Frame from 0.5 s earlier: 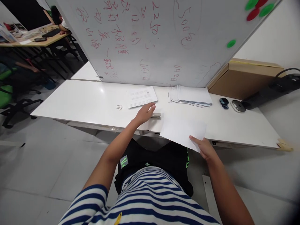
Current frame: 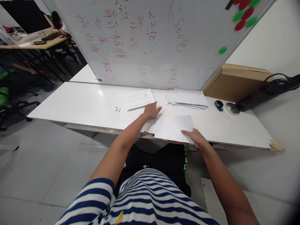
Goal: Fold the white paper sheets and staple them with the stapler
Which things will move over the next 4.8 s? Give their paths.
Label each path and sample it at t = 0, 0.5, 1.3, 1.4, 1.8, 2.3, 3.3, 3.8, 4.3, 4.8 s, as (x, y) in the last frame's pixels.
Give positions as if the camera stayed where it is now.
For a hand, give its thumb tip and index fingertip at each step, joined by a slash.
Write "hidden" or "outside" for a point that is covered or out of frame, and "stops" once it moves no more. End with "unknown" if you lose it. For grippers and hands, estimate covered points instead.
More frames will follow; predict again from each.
left hand: (161, 107)/(156, 102) (163, 109)/(160, 106) (152, 118)/(152, 117) (152, 119)/(152, 117) (153, 120)/(151, 119) (153, 120)/(151, 119) (163, 109)/(160, 109) (163, 110)/(160, 111) stops

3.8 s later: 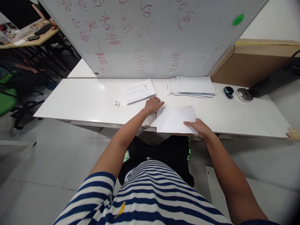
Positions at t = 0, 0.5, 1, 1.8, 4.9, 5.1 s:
set of white paper sheets: (176, 119) (176, 120) (177, 120) (176, 120) (193, 85) (194, 85)
left hand: (164, 102)/(161, 104) (164, 105)/(161, 102) (163, 104)/(162, 101) (148, 110)/(147, 106) (147, 113)/(146, 110) (147, 113)/(146, 110)
right hand: (183, 123)/(184, 121) (183, 122)/(184, 122) (184, 122)/(185, 123) (183, 123)/(184, 122) (201, 91)/(207, 85) (201, 90)/(211, 80)

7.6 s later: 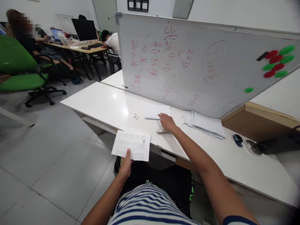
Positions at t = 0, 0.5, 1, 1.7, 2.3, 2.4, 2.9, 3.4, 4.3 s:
white printed sheet: (132, 145) (130, 148) (130, 146) (133, 148) (133, 149) (133, 149) (134, 148) (135, 147) (138, 144)
right hand: (161, 120)/(158, 115) (164, 120)/(160, 119) (165, 120)/(162, 120) (155, 119)/(153, 116) unknown

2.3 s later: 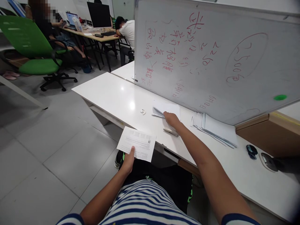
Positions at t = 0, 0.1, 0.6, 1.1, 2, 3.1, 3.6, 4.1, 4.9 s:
white printed sheet: (137, 144) (137, 144) (138, 144) (140, 143) (143, 140) (147, 134) (168, 135) (165, 129) (163, 124)
white and pale blue sheets: (165, 110) (166, 110) (166, 109) (165, 110) (164, 110) (164, 111) (164, 110) (172, 105) (189, 97)
left hand: (134, 146)/(133, 142) (134, 146)/(132, 142) (136, 146)/(135, 142) (136, 146)/(135, 141) (138, 144)/(137, 139) (143, 137)/(141, 132) (163, 129)/(165, 126) (160, 122)/(162, 119) (160, 120)/(160, 117)

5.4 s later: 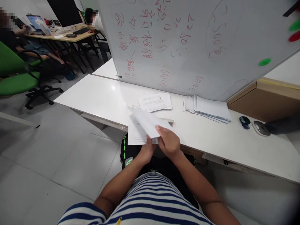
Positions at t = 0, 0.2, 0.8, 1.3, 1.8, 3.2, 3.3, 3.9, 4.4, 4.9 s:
white printed sheet: (140, 135) (149, 141) (160, 142) (162, 145) (164, 146) (175, 144) (181, 143) (180, 133) (176, 129) (176, 130)
white and pale blue sheets: (148, 122) (154, 130) (172, 136) (170, 138) (170, 140) (178, 145) (183, 144) (180, 133) (176, 129) (176, 130)
left hand: (148, 134)/(154, 128) (157, 145)/(161, 139) (162, 144)/(162, 140) (170, 151)/(173, 158) (168, 150)/(172, 156) unknown
right hand: (160, 137)/(155, 128) (159, 148)/(153, 140) (181, 150)/(178, 142) (174, 155)/(169, 148) (170, 156)/(167, 150) (189, 154)/(186, 148) (193, 153)/(191, 148) (192, 140)/(187, 135) (184, 135)/(183, 132) (182, 136)/(180, 134)

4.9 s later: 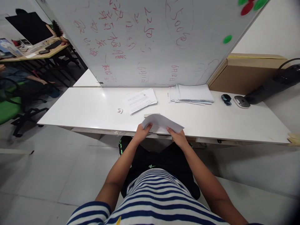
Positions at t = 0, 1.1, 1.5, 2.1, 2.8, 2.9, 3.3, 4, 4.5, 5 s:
white printed sheet: (162, 123) (179, 128) (179, 133) (176, 129) stops
white and pale blue sheets: (162, 123) (179, 128) (179, 133) (176, 129) stops
left hand: (153, 123)/(153, 122) (154, 118)/(157, 116) (161, 105)/(158, 111) (161, 107)/(159, 112) (160, 108)/(159, 111) (160, 108)/(159, 111) (161, 109)/(160, 110) (161, 108)/(161, 109) (160, 104)/(160, 110) (162, 109)/(161, 114)
right hand: (168, 128)/(168, 125) (185, 135)/(186, 134) (186, 137)/(187, 134) (183, 132)/(184, 131) stops

